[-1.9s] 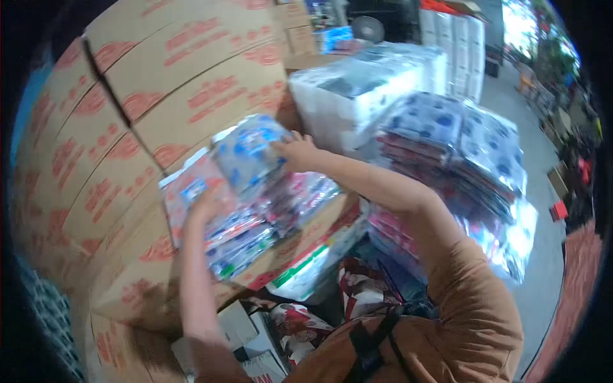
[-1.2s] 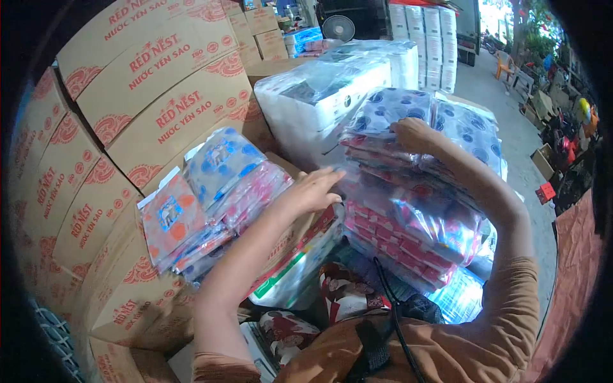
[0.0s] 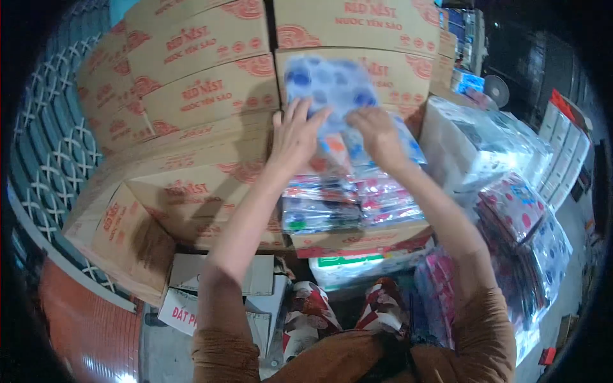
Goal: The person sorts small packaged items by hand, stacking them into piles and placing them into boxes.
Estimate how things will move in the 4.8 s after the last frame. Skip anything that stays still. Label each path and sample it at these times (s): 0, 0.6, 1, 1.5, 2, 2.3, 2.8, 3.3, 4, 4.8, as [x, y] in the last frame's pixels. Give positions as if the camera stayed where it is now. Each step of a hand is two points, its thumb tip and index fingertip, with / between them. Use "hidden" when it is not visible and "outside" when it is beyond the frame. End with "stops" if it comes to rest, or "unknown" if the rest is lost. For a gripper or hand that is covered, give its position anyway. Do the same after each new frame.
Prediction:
purple polka-dot packet: [330, 88] [313, 142] stops
navy polka-dot silver packet: [548, 254] [548, 254] [548, 254] [557, 251] [537, 251] [529, 197] [416, 114] [380, 130] [385, 132] [385, 132]
pink polka-dot packet: [512, 203] [512, 203] [512, 203] [512, 203] [512, 203] [512, 203] [512, 203] [512, 203] [512, 203] [528, 179]
left hand: [309, 131]/[329, 109] [300, 184]/[298, 152] [418, 223]/[434, 197] [514, 265]/[531, 244] [528, 244]/[526, 245] [505, 224]/[508, 215] [401, 156]/[403, 154] [342, 293]/[342, 290] [335, 313]/[337, 316] [313, 320]/[314, 316]
right hand: [365, 128]/[353, 116] [357, 181]/[345, 167] [479, 222]/[479, 212] [537, 273]/[540, 271] [526, 292]/[528, 283] [533, 295]/[531, 298] [439, 176]/[426, 177] [389, 146]/[381, 155] [499, 229]/[498, 219] [548, 190]/[545, 185]

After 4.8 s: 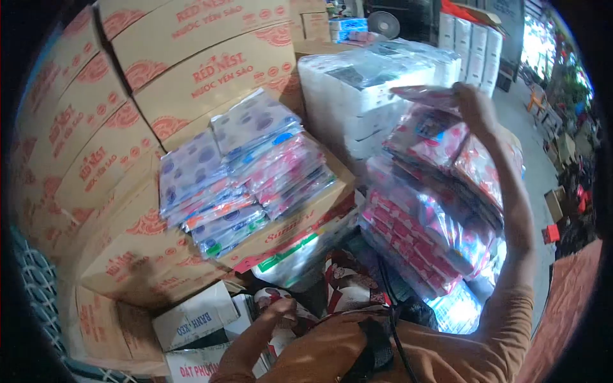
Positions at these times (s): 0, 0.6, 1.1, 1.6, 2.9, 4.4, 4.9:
pink polka-dot packet: [428, 96] [250, 26] [181, 158] [185, 161] stops
pink polka-dot packet with blue label: [429, 134] [429, 134] [429, 134] [429, 134] [350, 69] [248, 127] [251, 124]
left hand: [288, 321]/[287, 317] [296, 308]/[295, 306] [296, 309]/[293, 308] [292, 305]/[289, 302] [307, 63]/[336, 47] [245, 162]/[227, 139] [377, 158]/[375, 116]
right hand: [460, 97]/[454, 92] outside [211, 161]/[201, 159] [331, 159]/[315, 135] [391, 77]/[375, 53] [311, 144]/[297, 125] [477, 185]/[478, 161]

